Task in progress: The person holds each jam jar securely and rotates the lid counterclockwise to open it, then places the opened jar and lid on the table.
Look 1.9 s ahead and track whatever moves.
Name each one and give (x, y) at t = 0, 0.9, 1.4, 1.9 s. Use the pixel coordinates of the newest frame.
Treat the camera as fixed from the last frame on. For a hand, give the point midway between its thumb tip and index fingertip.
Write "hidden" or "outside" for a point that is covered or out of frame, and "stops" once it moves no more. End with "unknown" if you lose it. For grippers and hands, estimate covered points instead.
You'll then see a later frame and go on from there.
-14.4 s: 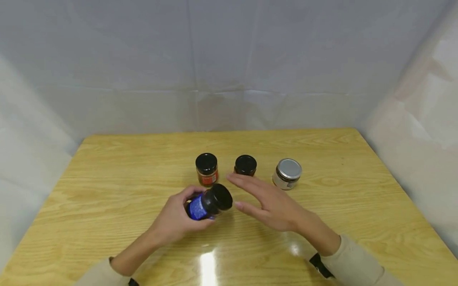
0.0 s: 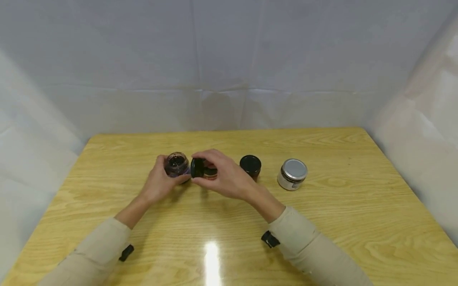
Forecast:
black jar lid with white inside: (197, 168) (188, 177) (180, 188) (173, 195)
left hand: (176, 165) (159, 173) (156, 182) (155, 188)
right hand: (189, 167) (180, 177) (173, 187) (166, 193)

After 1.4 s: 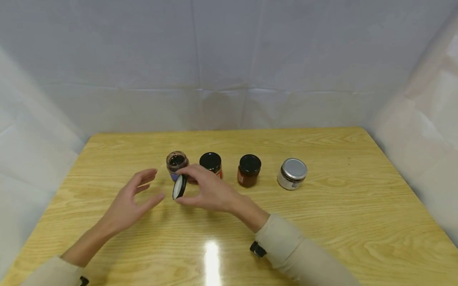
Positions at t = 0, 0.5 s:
black jar lid with white inside: (180, 187) (173, 194)

